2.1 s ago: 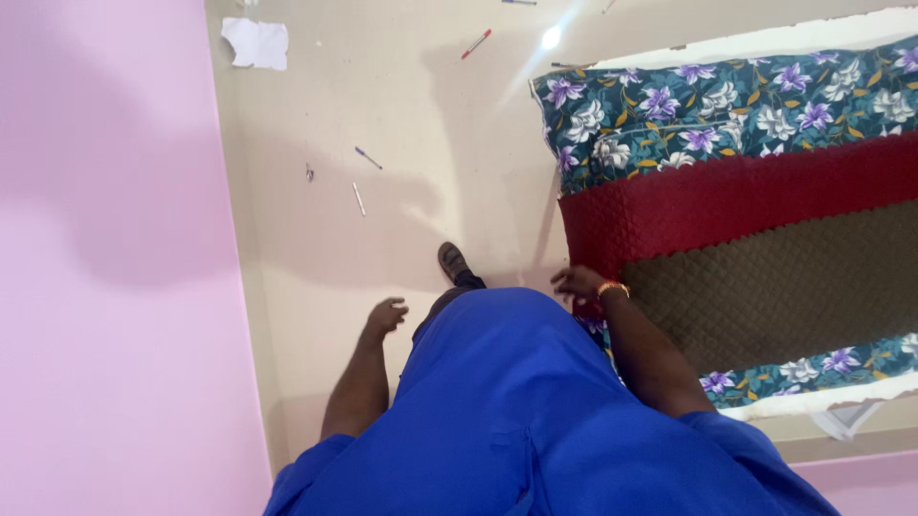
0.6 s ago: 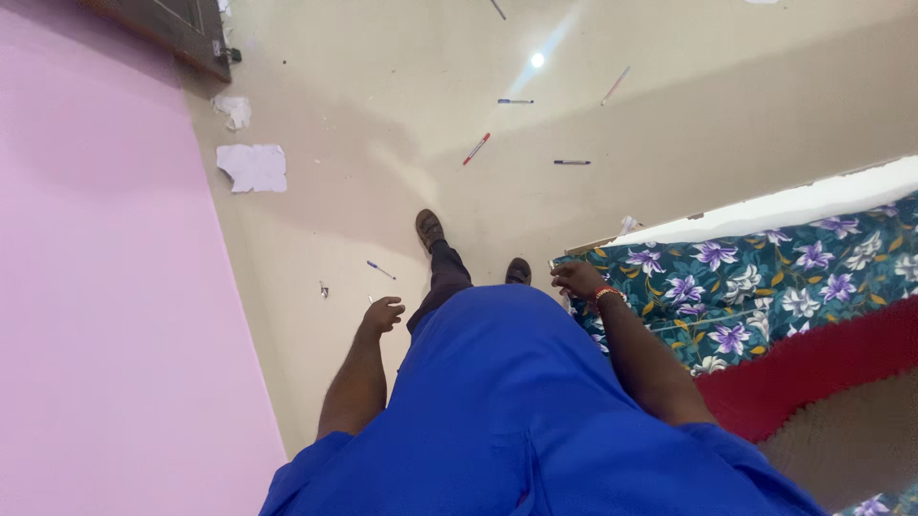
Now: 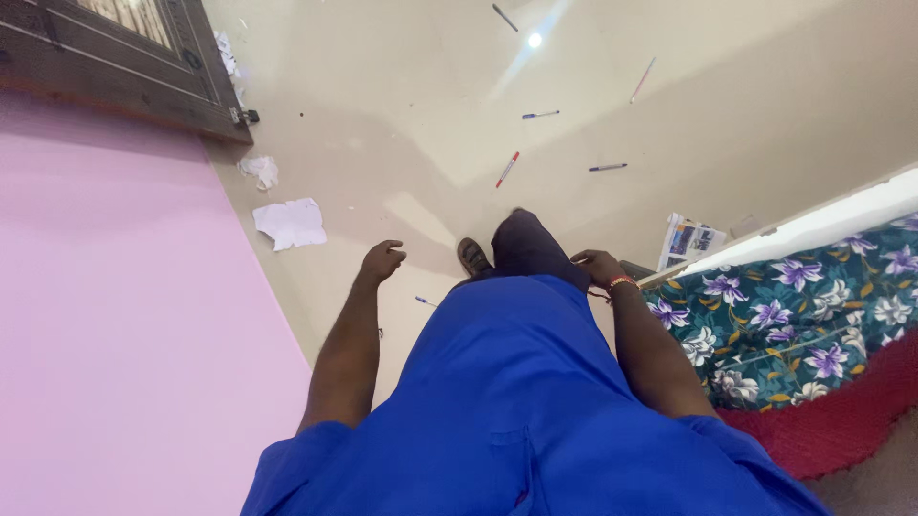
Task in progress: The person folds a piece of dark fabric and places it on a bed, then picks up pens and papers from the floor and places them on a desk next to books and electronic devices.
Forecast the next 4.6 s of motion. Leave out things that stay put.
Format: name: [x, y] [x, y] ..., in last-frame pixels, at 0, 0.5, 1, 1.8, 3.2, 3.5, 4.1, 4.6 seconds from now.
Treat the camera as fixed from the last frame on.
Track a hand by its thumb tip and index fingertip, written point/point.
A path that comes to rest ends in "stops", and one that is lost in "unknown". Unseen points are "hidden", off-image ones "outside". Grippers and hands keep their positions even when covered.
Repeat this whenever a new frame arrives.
black pen: [505, 17] [505, 17] [505, 17] [505, 17] [529, 41] [545, 86] [526, 104] [523, 134]
left hand: [407, 253]/[403, 242] [372, 156]/[370, 151] outside outside [531, 18]/[533, 20] [550, 61]/[553, 68] [538, 87]/[541, 90] [532, 120]/[537, 125]
right hand: [572, 261]/[570, 257] [548, 159]/[547, 161] outside outside [542, 32]/[543, 32] [550, 81]/[549, 81] [535, 91]/[538, 103] [526, 128]/[528, 133]

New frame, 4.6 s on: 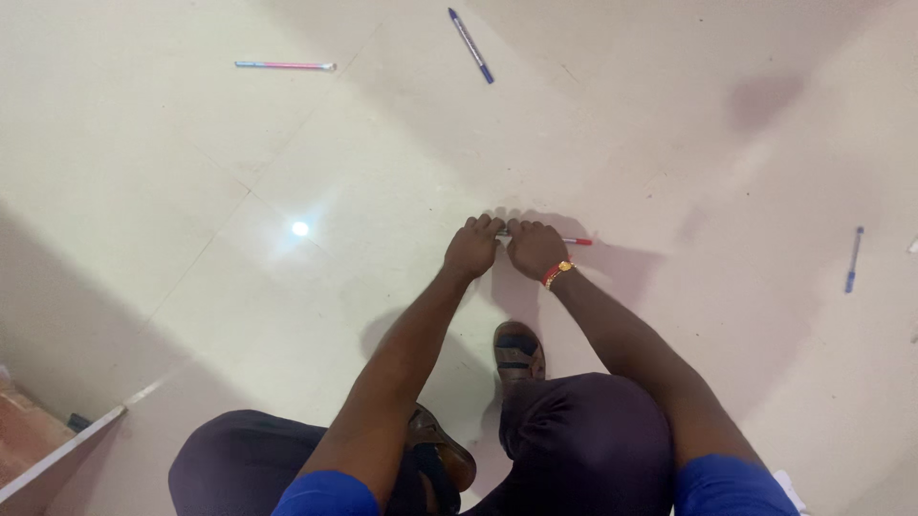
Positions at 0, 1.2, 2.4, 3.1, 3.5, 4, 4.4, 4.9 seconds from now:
black pen: [503, 234] [393, 268] hidden hidden hidden hidden hidden hidden
red pen: [561, 239] [383, 265] hidden hidden hidden hidden hidden hidden
left hand: [494, 240]/[498, 227] [358, 246]/[387, 241] unknown
right hand: [512, 245]/[517, 236] [388, 296]/[390, 290] unknown

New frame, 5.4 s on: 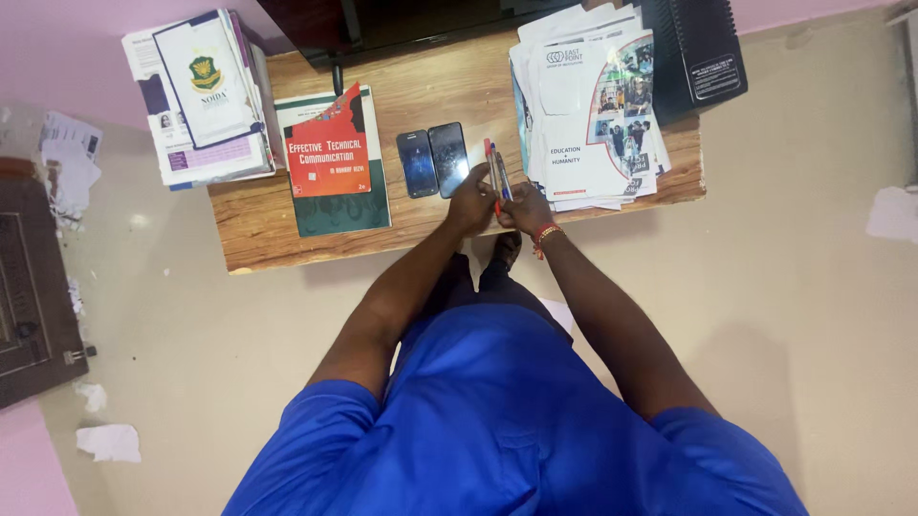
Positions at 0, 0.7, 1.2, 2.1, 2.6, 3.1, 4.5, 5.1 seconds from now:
left hand: [494, 196]/[487, 167] [503, 200]/[499, 176] [493, 268]/[499, 262] [495, 302]/[501, 302] [562, 419]/[564, 410] [574, 474]/[575, 465] outside outside
right hand: [500, 199]/[506, 196] [517, 217]/[523, 189] [582, 326]/[588, 321] [486, 446]/[489, 442] outside [402, 503]/[399, 495] [250, 515]/[252, 502] outside

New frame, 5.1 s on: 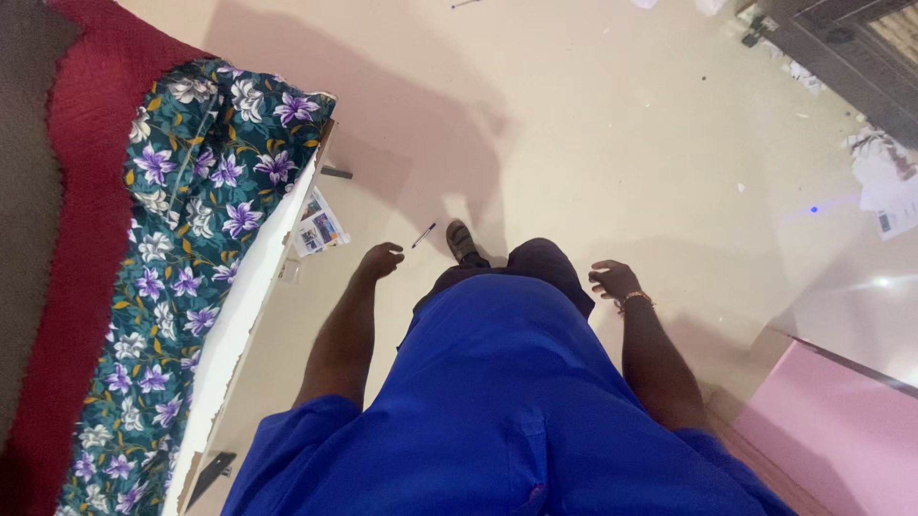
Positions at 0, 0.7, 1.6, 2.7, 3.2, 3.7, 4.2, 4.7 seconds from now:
blue-capped pen: [465, 3] [465, 3] [465, 3] outside outside outside outside outside
left hand: [408, 257]/[405, 249] [421, 88]/[419, 88] outside outside outside outside outside outside
right hand: [588, 273]/[589, 267] [632, 44]/[630, 45] outside outside outside outside outside outside

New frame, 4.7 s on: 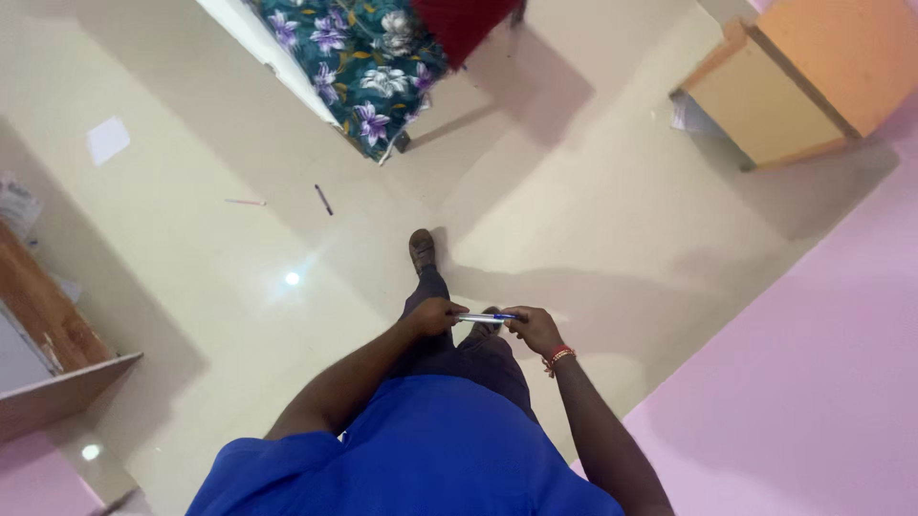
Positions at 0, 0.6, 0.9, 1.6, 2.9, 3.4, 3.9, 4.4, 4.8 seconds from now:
blue-capped pen: [485, 315] [339, 341] [227, 372] [88, 348] outside outside outside outside outside
white pen: [482, 320] [345, 345] [236, 374] [96, 341] outside outside outside outside outside
left hand: [459, 320]/[468, 311] [316, 366]/[322, 355] [219, 405]/[228, 395] [80, 382]/[100, 372] outside outside outside outside outside
right hand: [506, 320]/[502, 314] [338, 346]/[338, 337] [192, 377]/[195, 367] [53, 373]/[67, 370] outside outside outside outside outside

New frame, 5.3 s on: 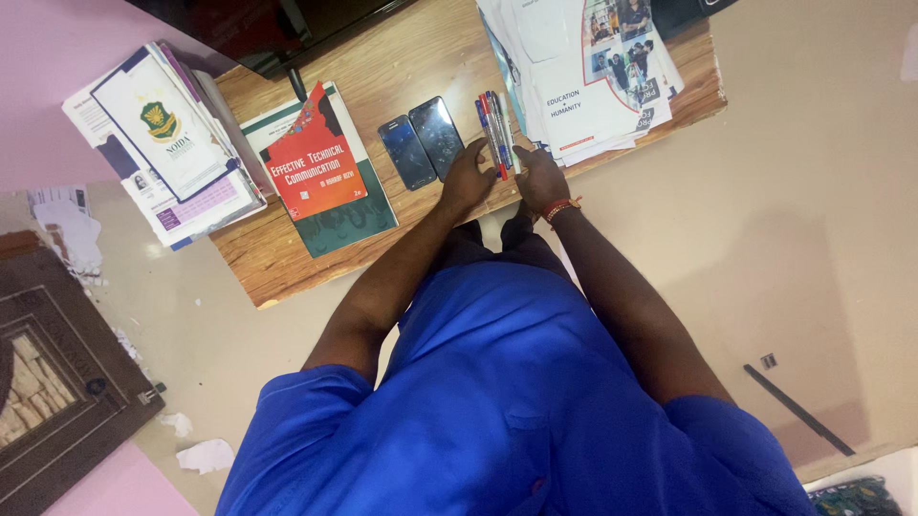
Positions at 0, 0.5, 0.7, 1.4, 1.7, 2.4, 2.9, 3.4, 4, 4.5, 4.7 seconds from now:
left hand: [496, 172]/[485, 138] [517, 244]/[526, 236] [532, 255]/[540, 248] [669, 237]/[683, 220] [690, 220]/[699, 185] [874, 121]/[862, 116] [916, 80]/[895, 76] outside outside outside unknown
right hand: [517, 175]/[515, 144] [557, 242]/[557, 233] [584, 298]/[586, 291] [690, 350]/[689, 342] [702, 351]/[698, 344] [894, 276]/[884, 271] outside outside outside outside unknown

